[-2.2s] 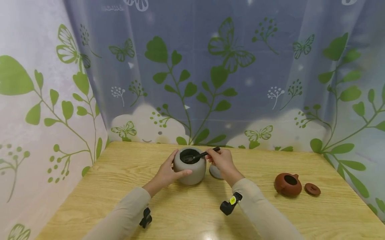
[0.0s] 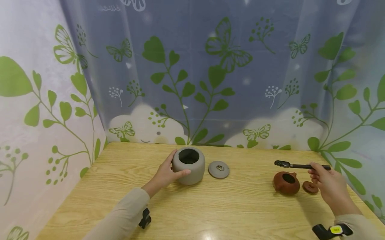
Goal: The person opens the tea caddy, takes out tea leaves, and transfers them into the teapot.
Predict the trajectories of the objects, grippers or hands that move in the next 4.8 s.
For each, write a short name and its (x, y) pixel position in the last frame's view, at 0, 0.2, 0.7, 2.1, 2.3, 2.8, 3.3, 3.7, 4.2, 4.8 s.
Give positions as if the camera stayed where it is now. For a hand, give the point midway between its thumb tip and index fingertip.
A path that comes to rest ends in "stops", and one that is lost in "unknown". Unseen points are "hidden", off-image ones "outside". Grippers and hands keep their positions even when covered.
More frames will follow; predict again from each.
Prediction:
black tea scoop: (302, 166) (313, 172) (315, 176) (308, 173) (303, 169) (277, 162) (249, 156) (230, 152) (212, 152) (198, 153)
right hand: (303, 163) (313, 167) (315, 173) (308, 169) (302, 168) (277, 159) (251, 151) (233, 148) (216, 147) (199, 148)

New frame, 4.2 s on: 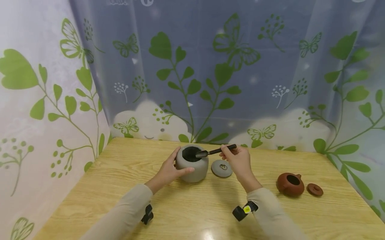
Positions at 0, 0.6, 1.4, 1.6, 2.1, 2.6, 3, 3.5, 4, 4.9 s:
black tea scoop: (216, 151) (202, 152) (204, 154) (204, 154) (203, 155) (205, 154) (206, 153) (209, 151) (220, 148) (264, 153)
right hand: (220, 146) (203, 147) (198, 155) (199, 156) (203, 152) (208, 150) (210, 149) (215, 147) (225, 145) (267, 148)

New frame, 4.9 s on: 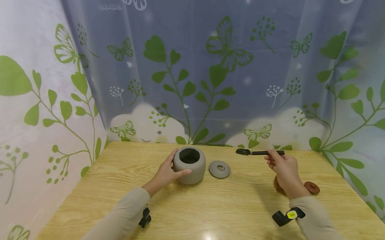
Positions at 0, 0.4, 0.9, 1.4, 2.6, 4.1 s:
black tea scoop: (260, 153) (283, 159) (308, 172) (314, 181) (311, 178) (286, 174)
right hand: (263, 148) (285, 155) (308, 168) (315, 175) (310, 175) (286, 169)

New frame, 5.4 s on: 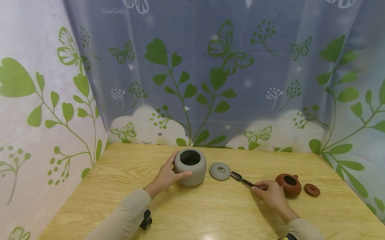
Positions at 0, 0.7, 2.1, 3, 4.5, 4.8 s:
left hand: (184, 158) (184, 158) (187, 155) (244, 162) (279, 187) (278, 186)
right hand: (250, 184) (250, 188) (251, 182) (303, 174) (306, 183) (306, 183)

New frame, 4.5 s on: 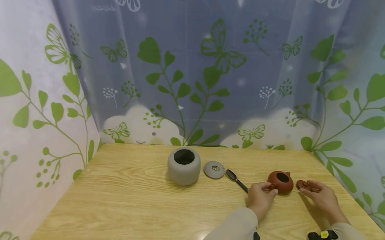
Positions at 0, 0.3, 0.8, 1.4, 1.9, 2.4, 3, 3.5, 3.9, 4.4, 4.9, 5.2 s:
red-brown clay teapot lid: (304, 186) (304, 186) (304, 186) (303, 180) (289, 174) (284, 177) stops
left hand: (272, 184) (271, 184) (271, 183) (271, 184) (270, 183) (270, 184) (270, 184) (269, 182) (262, 172) (247, 155) (227, 137) (218, 136)
right hand: (298, 180) (298, 180) (298, 179) (297, 175) (283, 170) (279, 173) (278, 173) (279, 172) (278, 167) (270, 162) (252, 158) (237, 157)

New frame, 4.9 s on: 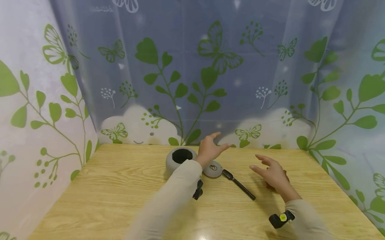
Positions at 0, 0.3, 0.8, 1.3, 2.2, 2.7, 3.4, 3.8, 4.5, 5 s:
gray tea caddy lid with ring pull: (212, 169) (212, 169) (212, 169) (212, 169) (211, 169) (210, 169) (210, 157) (203, 149) (182, 155) (181, 156)
left hand: (224, 137) (216, 136) unknown
right hand: (249, 157) (234, 157) (218, 159) (208, 162) (209, 165) (209, 165) (207, 155) (200, 148) (180, 152) (181, 153)

